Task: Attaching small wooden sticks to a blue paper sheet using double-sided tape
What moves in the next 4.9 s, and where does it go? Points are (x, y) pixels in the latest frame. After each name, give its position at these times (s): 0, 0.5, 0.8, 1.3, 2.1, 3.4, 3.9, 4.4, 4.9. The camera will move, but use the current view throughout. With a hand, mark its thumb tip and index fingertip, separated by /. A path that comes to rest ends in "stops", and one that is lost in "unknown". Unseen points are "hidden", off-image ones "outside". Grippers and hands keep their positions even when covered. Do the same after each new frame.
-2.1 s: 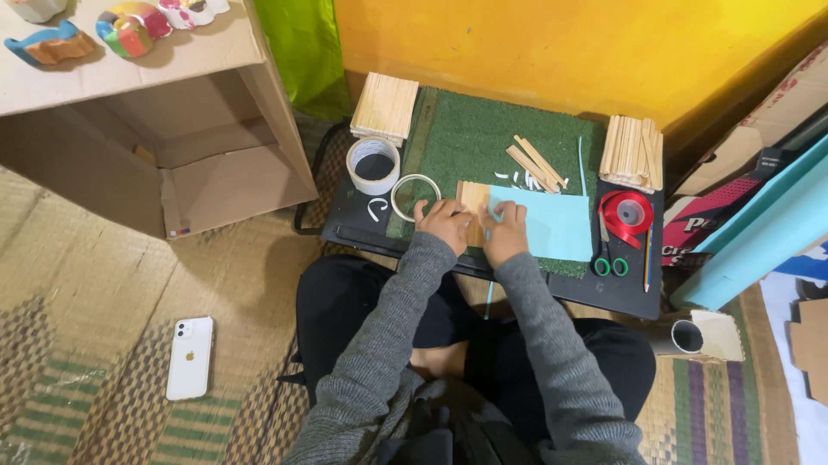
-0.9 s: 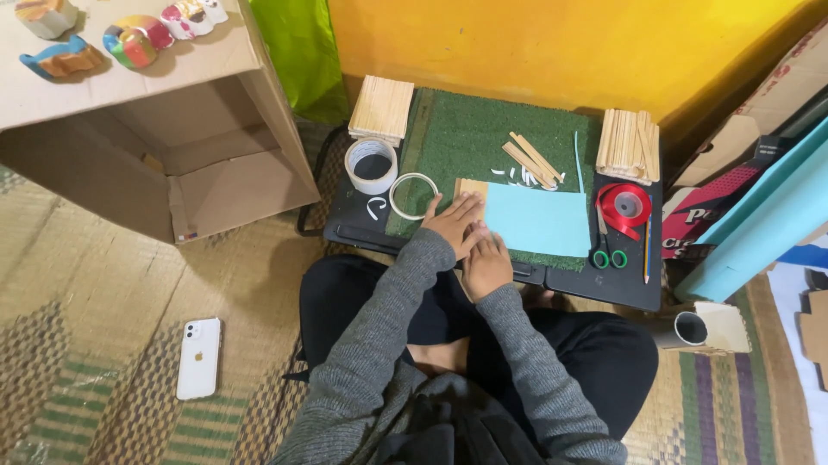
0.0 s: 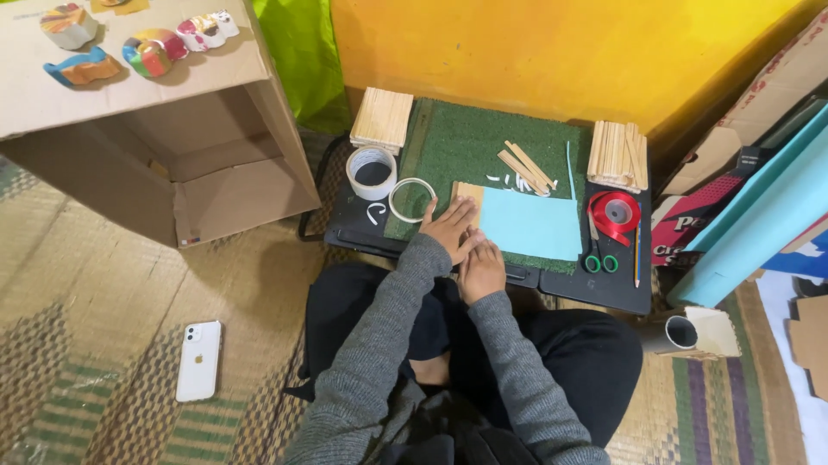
thin white double-sided tape roll: (413, 200) (413, 200) (413, 200) (413, 200) (413, 200) (413, 200) (412, 204) (419, 205) (439, 226)
small wooden craft stick: (532, 164) (532, 164) (532, 164) (532, 164) (530, 148) (480, 218) (479, 217) (488, 216) (488, 216)
left hand: (482, 235)/(477, 208) (463, 230)/(466, 204) (421, 228)/(423, 220) (419, 220)/(422, 221) (420, 221)/(421, 222) (421, 224)/(423, 223) (423, 224)/(423, 224) (427, 225)/(432, 221) (453, 248)/(450, 241)
right hand: (463, 253)/(466, 236) (463, 256)/(465, 234) (461, 256)/(465, 233) (548, 187)/(552, 178) (547, 169)/(544, 162) (485, 239)/(482, 230) (476, 241)/(477, 237) (501, 252)/(497, 244) (474, 251)/(478, 238)

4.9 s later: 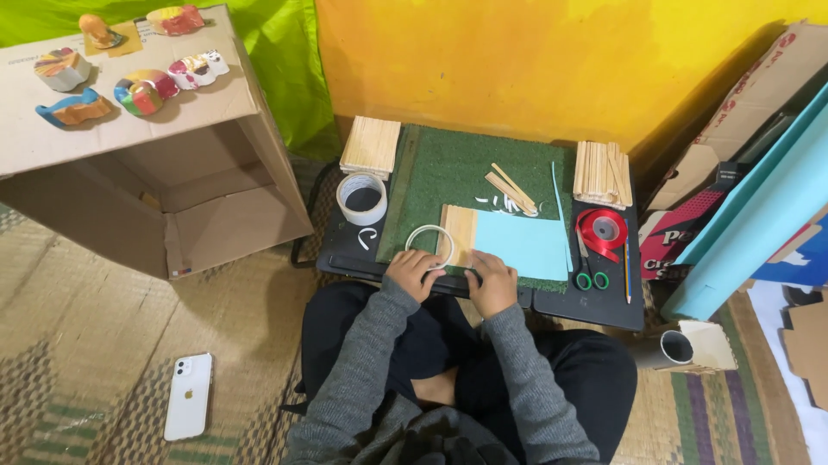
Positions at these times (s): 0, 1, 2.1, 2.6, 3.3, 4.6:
left hand: (445, 268)/(441, 262) (442, 271)/(434, 257) (445, 285)/(442, 270) (446, 281)/(444, 266) (446, 278)/(447, 266) (440, 272)/(441, 277)
right hand: (465, 270)/(469, 256) (464, 277)/(465, 267) (449, 273)/(454, 271) (448, 276)/(452, 273) (453, 275)/(458, 276) (449, 270)/(447, 278)

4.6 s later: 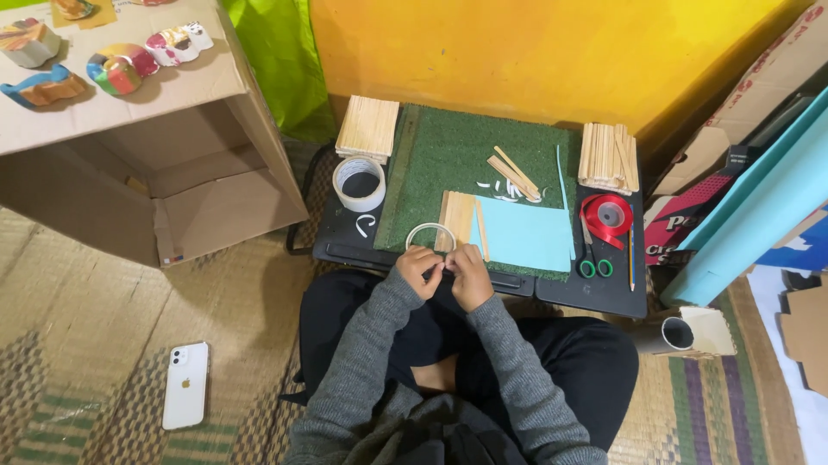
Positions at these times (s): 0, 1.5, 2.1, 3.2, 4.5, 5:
thin white double-sided tape roll: (431, 245) (442, 199) stops
left hand: (441, 261)/(442, 266) (484, 234)/(467, 218) (480, 235)/(467, 217) (475, 230)/(466, 216) stops
right hand: (450, 258)/(448, 267) (488, 200)/(489, 193) (489, 206)/(490, 197) (488, 202)/(486, 203) (478, 206)/(482, 208) (477, 211)/(478, 205)

